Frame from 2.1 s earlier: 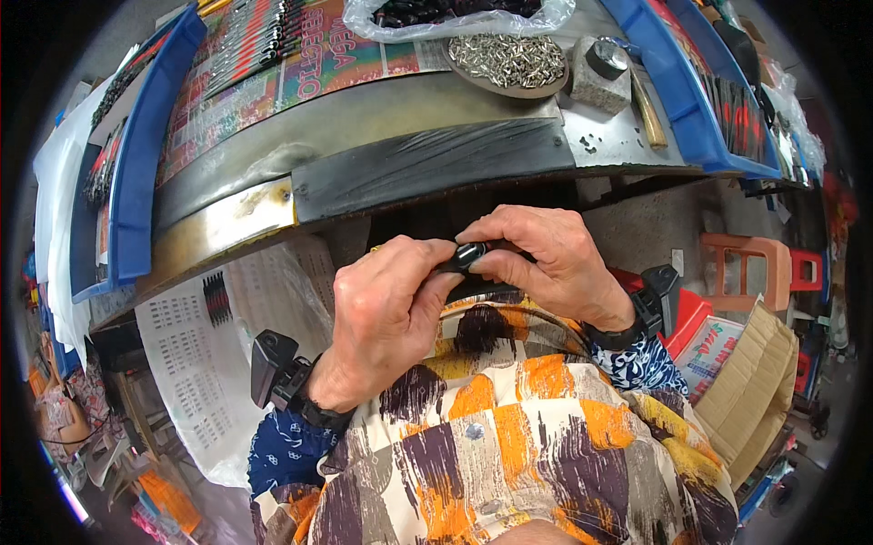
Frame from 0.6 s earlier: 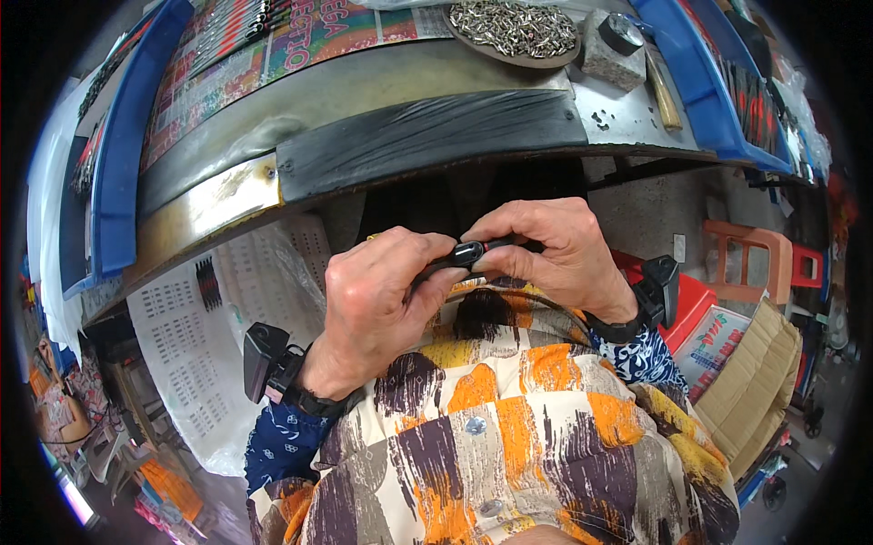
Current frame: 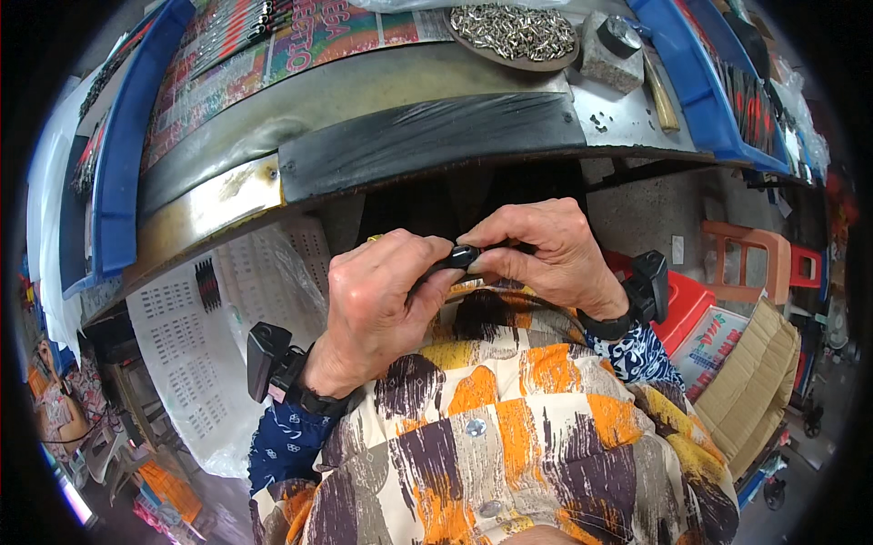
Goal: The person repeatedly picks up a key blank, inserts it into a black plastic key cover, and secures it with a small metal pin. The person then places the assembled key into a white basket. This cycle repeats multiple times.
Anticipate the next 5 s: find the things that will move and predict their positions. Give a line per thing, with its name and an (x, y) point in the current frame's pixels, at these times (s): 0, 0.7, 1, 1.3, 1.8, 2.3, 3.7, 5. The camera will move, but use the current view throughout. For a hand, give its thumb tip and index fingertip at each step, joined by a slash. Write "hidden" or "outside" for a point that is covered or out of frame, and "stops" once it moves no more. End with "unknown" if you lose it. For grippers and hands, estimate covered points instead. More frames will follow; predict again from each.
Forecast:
black and red tweezers with black plastic cap: (454, 259) (473, 203) (446, 181) (432, 171) (436, 178) (449, 195) (454, 206) (462, 205)
left hand: (449, 273)/(443, 250) (466, 220)/(464, 191) (442, 197)/(437, 170) (428, 183)/(421, 160) (431, 192)/(422, 165) (438, 216)/(429, 190) (438, 226)/(445, 196) (445, 223)/(449, 193)
right hand: (474, 269)/(467, 242) (541, 173)/(541, 143) (570, 88)/(576, 60) (545, 87)/(550, 58) (539, 78)/(541, 65) (514, 143)/(516, 122) (492, 223)/(478, 181) (472, 180)/(465, 193)

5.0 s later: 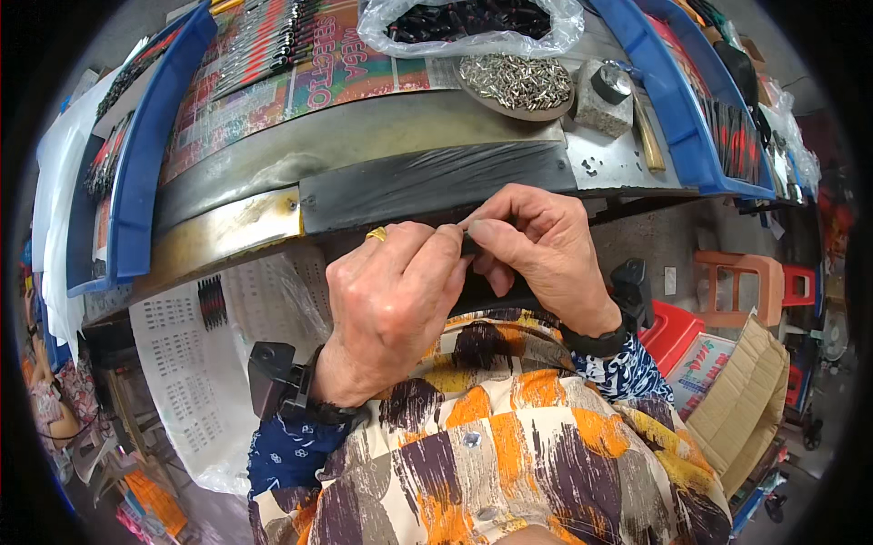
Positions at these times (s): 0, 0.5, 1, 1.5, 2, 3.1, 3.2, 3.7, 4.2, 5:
black and red tweezers with black plastic cap: (465, 244) (464, 237) (476, 223) (434, 195) (434, 198) (455, 231) (454, 229) (457, 224) (461, 214) (461, 216)
left hand: (449, 260)/(454, 233) (450, 250)/(454, 226) (452, 236)/(466, 215) (427, 215)/(421, 190) (423, 220)/(417, 198) (449, 249)/(445, 228) (447, 249)/(443, 227) (445, 246)/(439, 230) (445, 238)/(444, 219) (443, 244)/(444, 216)
right hand: (475, 221)/(468, 233) (469, 215)/(466, 222) (479, 205)/(478, 212) (532, 129)/(540, 108) (528, 125)/(531, 114) (480, 222)/(492, 208) (482, 222)/(494, 206) (482, 225)/(495, 209) (484, 216)/(495, 204) (473, 223)/(469, 183)

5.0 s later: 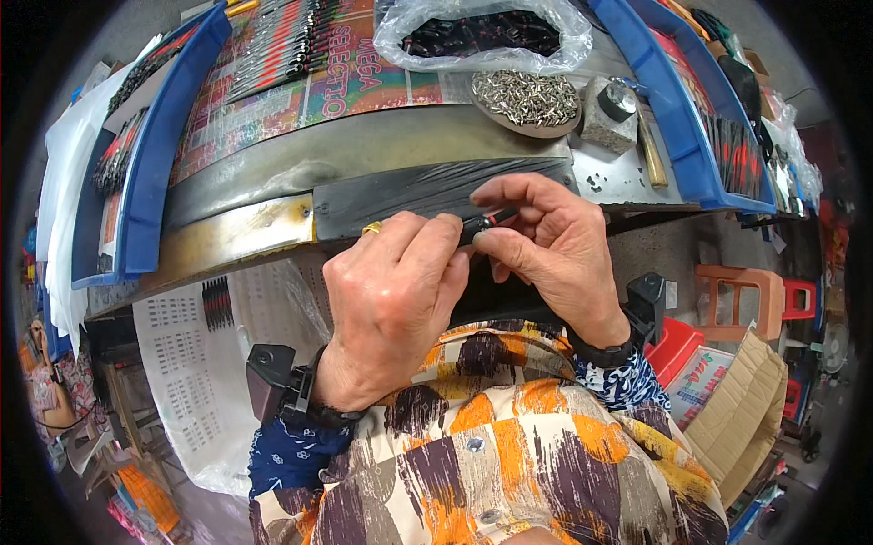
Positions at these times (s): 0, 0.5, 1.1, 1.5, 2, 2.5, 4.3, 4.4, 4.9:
black and red tweezers with black plastic cap: (471, 229) (468, 241) (469, 239) (472, 245) (472, 253) (471, 250) (475, 252) (475, 252) (473, 245)
left hand: (452, 255)/(454, 228) (454, 260)/(457, 242) (455, 256)/(459, 237) (458, 263)/(462, 241) stops
right hand: (481, 235)/(478, 197) (480, 226)/(468, 222) (478, 222)/(477, 227) (483, 231)/(483, 233) (497, 240)/(483, 241) (490, 238)/(475, 236) stops

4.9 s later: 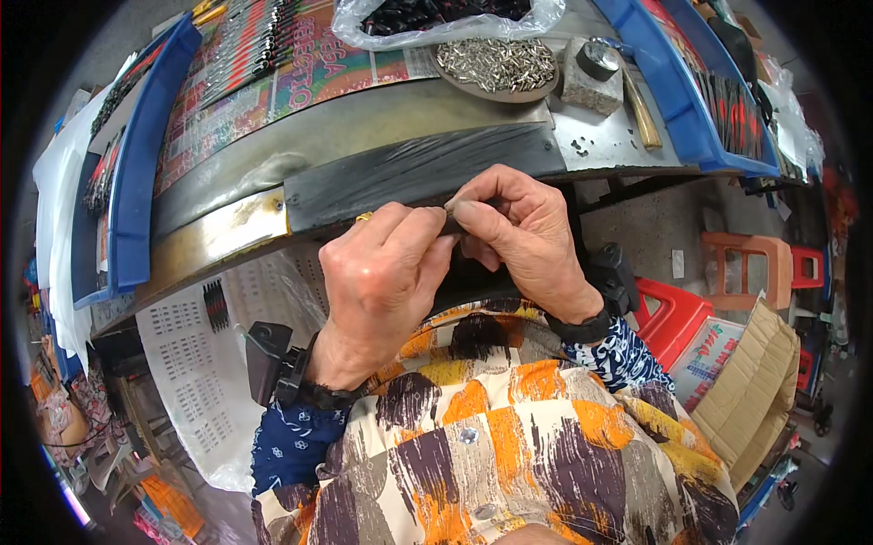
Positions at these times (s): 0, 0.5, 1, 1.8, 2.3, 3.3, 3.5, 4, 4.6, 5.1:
black and red tweezers with black plastic cap: (450, 222) (451, 225) (450, 228) (447, 229) (445, 226) (445, 227) (450, 228) (448, 230) (451, 234) (431, 215)
left hand: (438, 243)/(439, 226) (441, 243)/(441, 226) (440, 244)/(437, 227) (442, 245)/(437, 225) (437, 244)/(437, 227) (434, 244)/(434, 228) (439, 246)/(439, 230) (441, 246)/(433, 227) (444, 249)/(442, 229) (425, 234)/(419, 212)

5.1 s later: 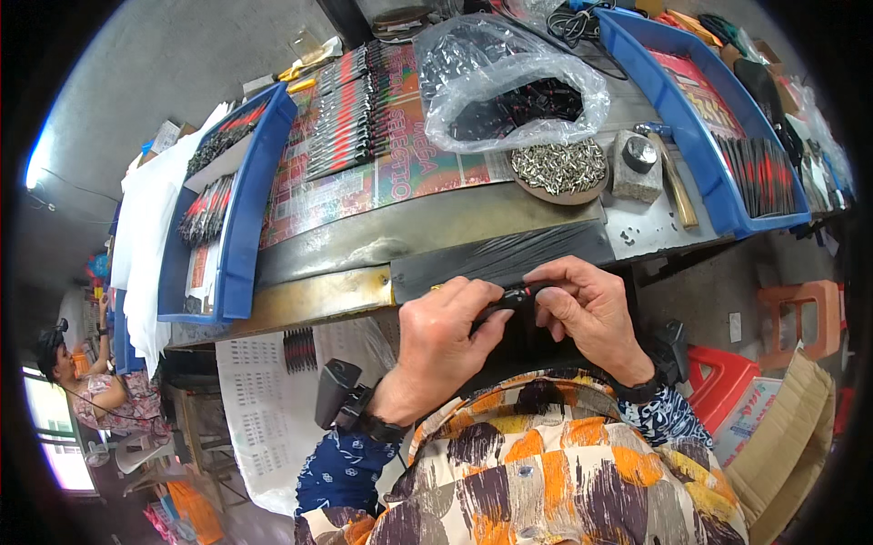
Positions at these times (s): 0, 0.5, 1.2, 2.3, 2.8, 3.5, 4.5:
black and red tweezers with black plastic cap: (507, 298) (333, 170) (342, 94) (348, 84) hidden hidden hidden
left hand: (502, 313)/(498, 296) (337, 181)/(327, 165) (336, 105)/(335, 94) (346, 90)/(351, 78) (298, 89)/(297, 82) (256, 123)/(251, 121) (233, 133)/(232, 136)
right hand: (538, 293)/(530, 282) (577, 245)/(569, 235) (579, 267)/(573, 253) (584, 294)/(582, 272) (599, 265)/(591, 254) (597, 270)/(591, 258) (567, 257)/(558, 242)

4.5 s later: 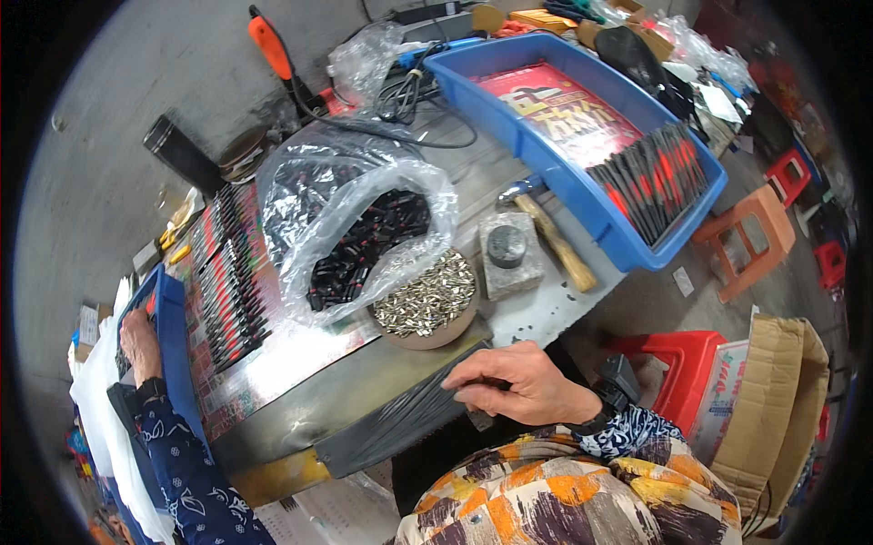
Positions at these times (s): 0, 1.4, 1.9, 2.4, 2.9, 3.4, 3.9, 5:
flat dark metal tweezer blade: hidden (192, 382) (258, 432) (380, 467) (419, 471) (427, 470) (429, 462) (400, 444)
flat dark metal tweezer blade: hidden hidden hidden (575, 326) (461, 444) (447, 458) (449, 455) (424, 442)
left hand: (141, 317)/(141, 319) (221, 406)/(221, 404) (282, 449)/(272, 443) (384, 475)/(376, 459) (423, 478)/(417, 458) (428, 475)/(426, 454) (432, 473)/(433, 454) (403, 453)/(407, 435)
right hand: (461, 393)/(446, 384) (640, 156)/(638, 127) (653, 170)/(658, 163) (561, 337)/(554, 329) (455, 454)/(432, 434) (446, 477)/(407, 433) (448, 476)/(411, 430) (423, 466)/(381, 408)

